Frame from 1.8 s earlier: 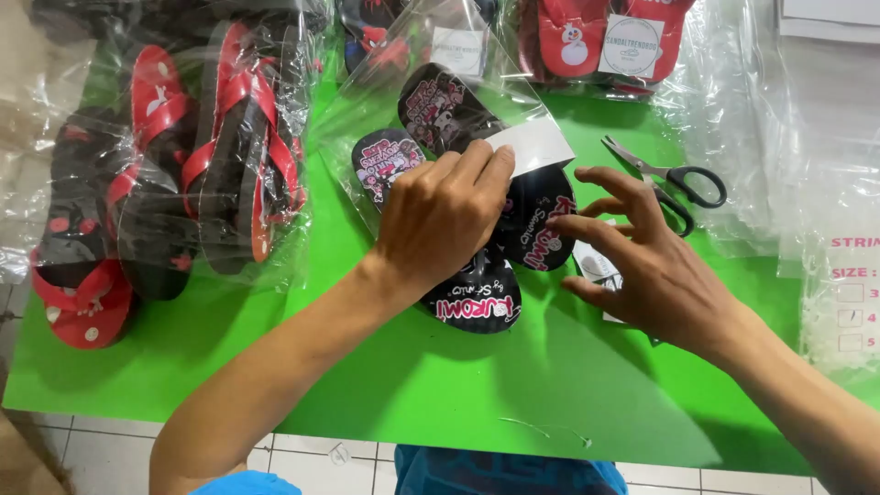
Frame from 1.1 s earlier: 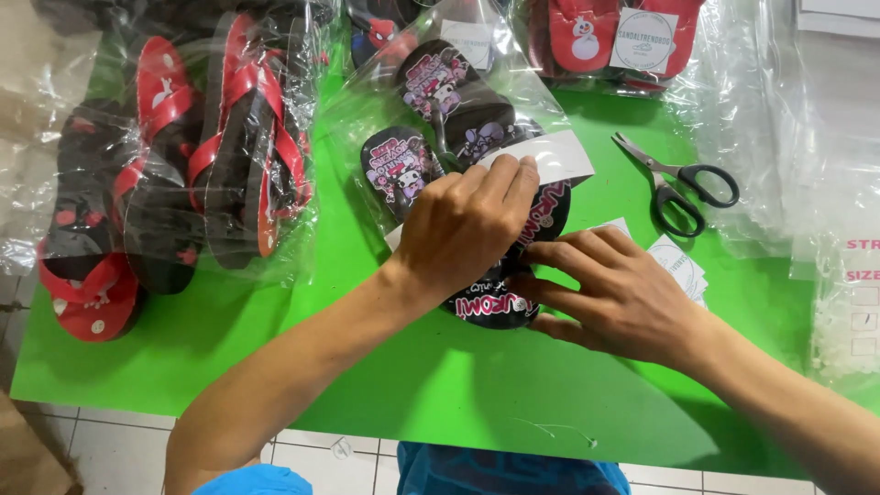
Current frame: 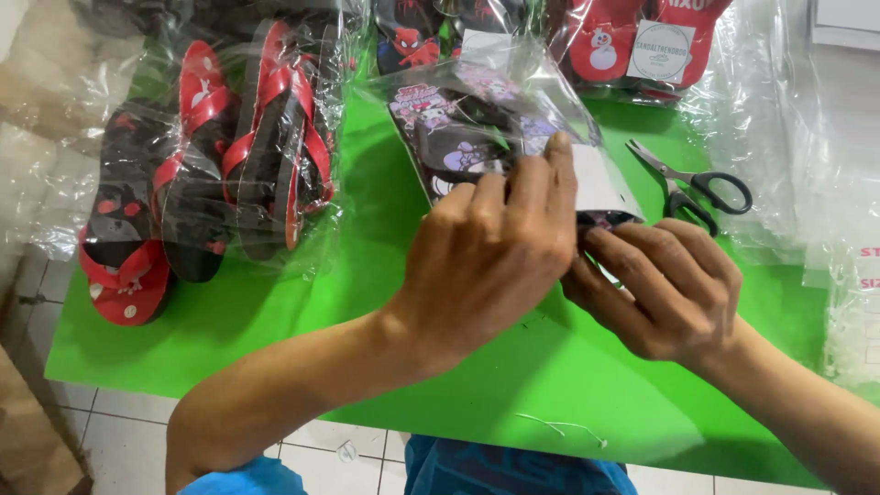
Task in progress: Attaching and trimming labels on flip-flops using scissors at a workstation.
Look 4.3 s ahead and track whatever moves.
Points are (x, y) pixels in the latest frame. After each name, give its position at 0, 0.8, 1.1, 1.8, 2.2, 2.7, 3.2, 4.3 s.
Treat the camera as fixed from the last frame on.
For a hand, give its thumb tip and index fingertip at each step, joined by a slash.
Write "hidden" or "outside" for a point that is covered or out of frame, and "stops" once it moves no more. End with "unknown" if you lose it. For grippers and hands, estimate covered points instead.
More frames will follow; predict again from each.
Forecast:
clear plastic bag with white header: (502, 144) (505, 174) (506, 186) (514, 189) (516, 182) (512, 186) (516, 185) (511, 195)
black Kuromi flip-flop: (465, 172) (446, 160) (444, 175) (452, 170) (459, 177) (453, 182) (453, 186) (452, 204)
black Kuromi flip-flop: (543, 144) (535, 143) (532, 153) (536, 143) (541, 139) (526, 140) (531, 142) (519, 156)
left hand: (539, 171)/(557, 128) (580, 249)/(590, 211) (542, 264)/(556, 243) (460, 212)/(458, 199) (471, 219)/(467, 201) (489, 243)/(478, 191) (485, 231)/(487, 220) (490, 259)/(471, 241)
right hand: (565, 259)/(573, 256) (525, 256)/(495, 224) (508, 268)/(482, 230) (542, 231)/(519, 196) (530, 233)/(525, 173) (512, 264)/(505, 223) (532, 220)/(529, 168) (547, 227)/(520, 194)

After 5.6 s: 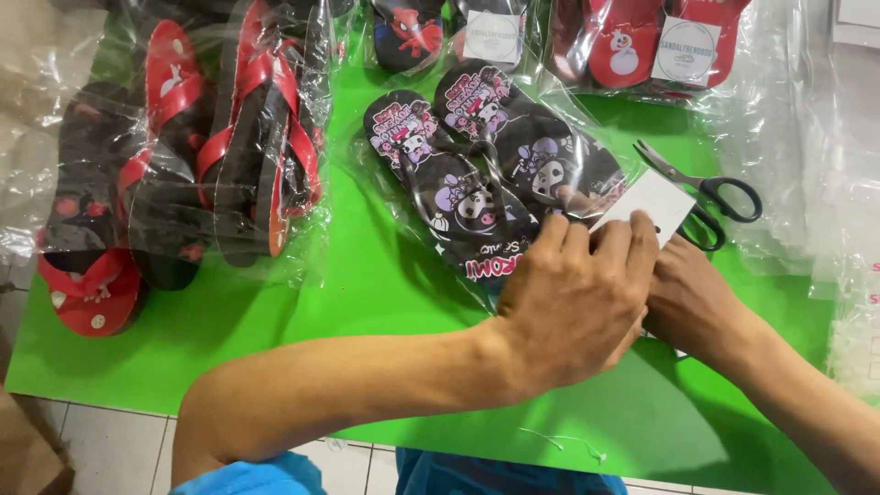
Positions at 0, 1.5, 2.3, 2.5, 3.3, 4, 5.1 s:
clear plastic bag with white header: (516, 193) (522, 198) (508, 187) (507, 183) (510, 185) (514, 186) (526, 207)
white square logo label: (692, 288) (692, 288) (692, 288) (692, 288) (707, 279) (698, 300) (458, 161)
left hand: (638, 303)/(639, 209) (648, 334)/(665, 331) (561, 299)/(592, 273) (561, 299)/(578, 257) (566, 291)/(574, 251) (580, 281)/(585, 253) (681, 324)/(686, 304)
right hand: (618, 279)/(604, 266) (551, 259)/(511, 244) (656, 321)/(656, 290) (688, 316)/(705, 259) (724, 279)/(716, 267) (693, 312)/(717, 276) (457, 227)/(442, 167)

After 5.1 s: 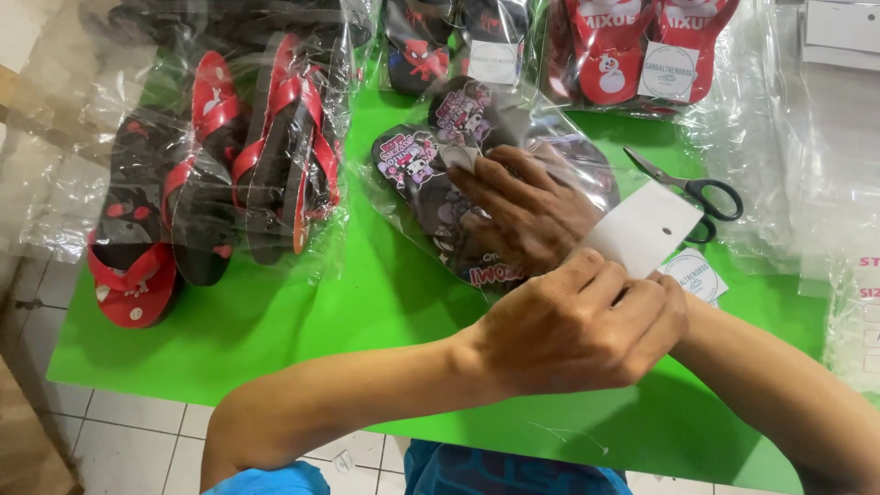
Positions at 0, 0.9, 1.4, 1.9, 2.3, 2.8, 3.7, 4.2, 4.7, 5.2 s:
clear plastic bag with white header: (523, 199) (526, 203) (532, 204) (549, 236) (556, 236) (584, 261) (614, 186) (592, 150) (591, 145) (596, 177)
black Kuromi flip-flop: (448, 209) (448, 209) (448, 209) (448, 209) (503, 243) (520, 282) (551, 231) (560, 204) (564, 213) (549, 248)
black Kuromi flip-flop: (525, 151) (525, 151) (525, 151) (525, 151) (552, 175) (567, 193) (560, 126) (551, 108) (560, 107) (547, 146)
white square logo label: (463, 161) (427, 150) (422, 157) (427, 163) (428, 163) (441, 228) (439, 215) (445, 217) (458, 236) (452, 250)
left hand: (661, 295)/(667, 281) (645, 308)/(649, 321) (669, 294)/(668, 317) (542, 184)/(536, 153) (433, 160)/(417, 147) (468, 163)/(457, 203) (436, 155)/(434, 181) (425, 161)/(436, 175) (429, 166)/(437, 177) (430, 168)/(440, 168)
right hand: (463, 225)/(450, 171) (440, 209)/(423, 158) (448, 211)/(427, 160) (519, 196)/(512, 187) (454, 232)/(423, 190) (482, 288)/(433, 238) (649, 204)/(630, 164) (746, 143)/(732, 80) (720, 90)/(716, 61) (733, 138)/(706, 125)

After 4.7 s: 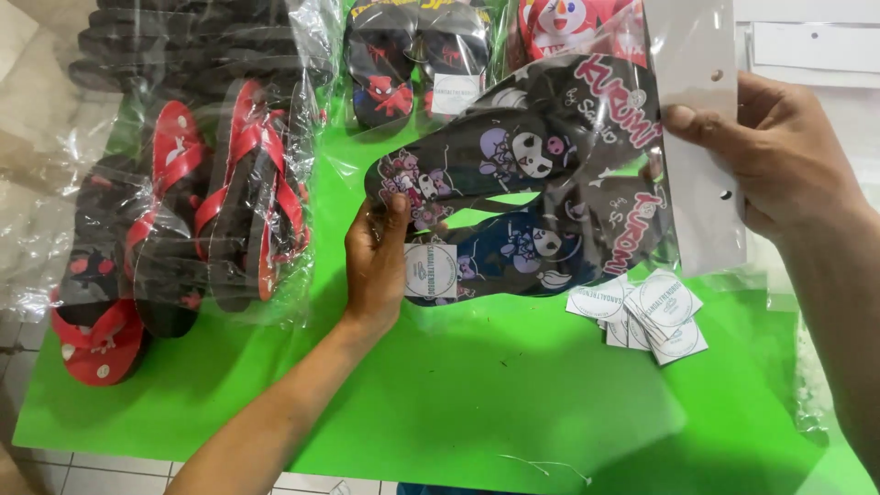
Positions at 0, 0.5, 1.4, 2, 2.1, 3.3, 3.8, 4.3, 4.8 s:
clear plastic bag with white header: (557, 172) (564, 203) (599, 235) (479, 173) (476, 138) (420, 25) (416, 27) (416, 19) (425, 17)
black Kuromi flip-flop: (529, 247) (517, 282) (575, 319) (515, 199) (525, 145) (446, 12) (451, 13) (452, 9) (461, 14)
black Kuromi flip-flop: (520, 142) (515, 177) (546, 213) (418, 195) (414, 153) (383, 18) stops
white square logo label: (430, 271) (430, 283) (475, 351) (515, 319) (535, 270) (455, 57) (454, 65) (457, 65) (464, 79)
bagged pair of red flip-flops: (584, 25) (584, 25) (584, 25) (584, 25) (584, 25) (584, 25) (584, 25) (591, 29) (633, 28)
left hand: (396, 203)/(407, 211) (396, 206)/(410, 202) (517, 237)/(481, 145) (363, 90)/(387, 110) (328, 48)/(356, 70) (472, 290)/(458, 243) (475, 291)/(466, 248) (526, 113)/(482, 48) (500, 93)/(445, 32)
right hand: (674, 117)/(670, 86) (693, 160)/(668, 147) (690, 173)/(662, 135) (683, 110)/(620, 95) (587, 217)/(550, 177) (458, 8)/(473, 41) (469, 26)/outside (523, 19)/outside (551, 16)/outside

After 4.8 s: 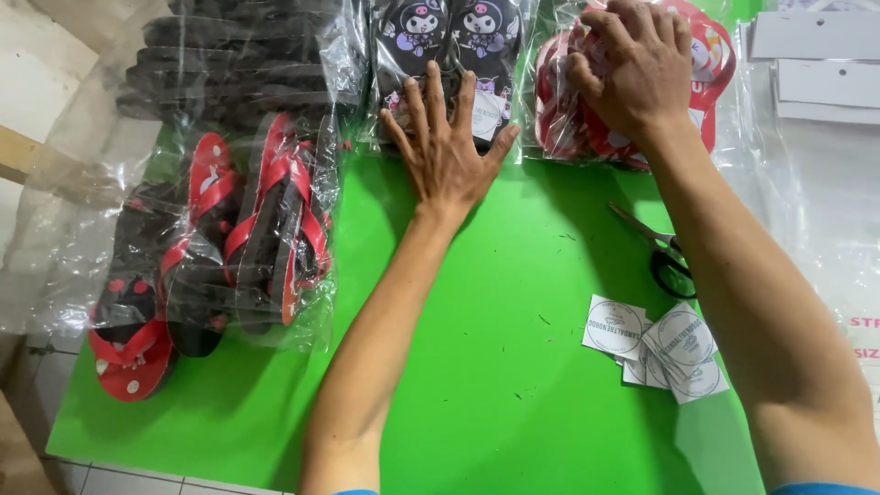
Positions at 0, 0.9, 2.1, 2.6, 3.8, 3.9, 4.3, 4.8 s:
clear plastic bag with white header: (448, 55) (437, 102) stops
black Kuromi flip-flop: (483, 52) (475, 88) stops
black Kuromi flip-flop: (410, 51) (409, 92) stops
bagged pair of red flip-flops: (653, 80) (631, 113) stops
red Mixue flip-flop: (135, 264) (135, 264) (148, 270) (140, 380) (487, 217) (481, 220) (438, 209) (465, 216)
red Mixue flip-flop: (132, 336) (132, 336) (134, 304) (156, 395) (544, 292) (538, 296) (534, 315) (608, 244)
left hand: (519, 128)/(467, 69) (249, 364)/(225, 352) (188, 312)/(98, 275) (179, 429)/(130, 367) (550, 333)/(514, 243) (516, 306)/(500, 238) (426, 244)/(452, 212) (419, 236)/(485, 225)
right hand: (572, 56)/(585, 16) (521, 223)/(514, 196) (496, 420)/(480, 395) (506, 422)/(489, 396) (534, 413)/(569, 270) (530, 408)/(558, 278) (556, 402)/(560, 298) (664, 294)/(644, 252)

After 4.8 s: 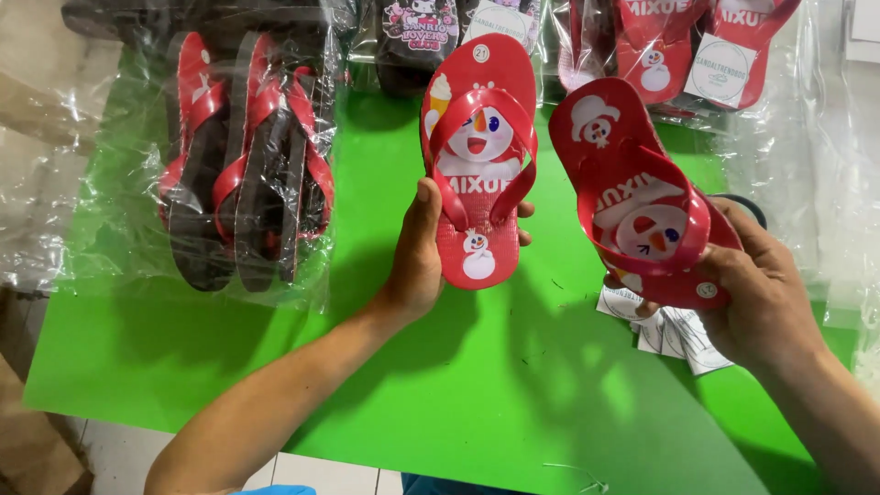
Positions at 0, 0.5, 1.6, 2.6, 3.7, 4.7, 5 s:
red Mixue flip-flop: (480, 162) (471, 167) (464, 154) (448, 146) (539, 163) (542, 220) (533, 203)
red Mixue flip-flop: (641, 199) (633, 245) (541, 277) (532, 276) stops
black-handled scissors: (726, 209) (726, 209) (726, 209) (695, 206) (715, 192) (660, 266) (658, 260)
left hand: (428, 184)/(501, 174) (434, 184)/(488, 167) (470, 194)/(486, 165) (469, 200)/(462, 144) (494, 219)/(481, 171) (508, 231)/(453, 148) (525, 243)/(463, 131)
right hand: (694, 257)/(673, 210) (702, 223)/(678, 221) (598, 203)/(577, 173) (700, 233)/(701, 178) (731, 249)/(719, 173) (604, 278)/(668, 241) (597, 280)/(653, 231)

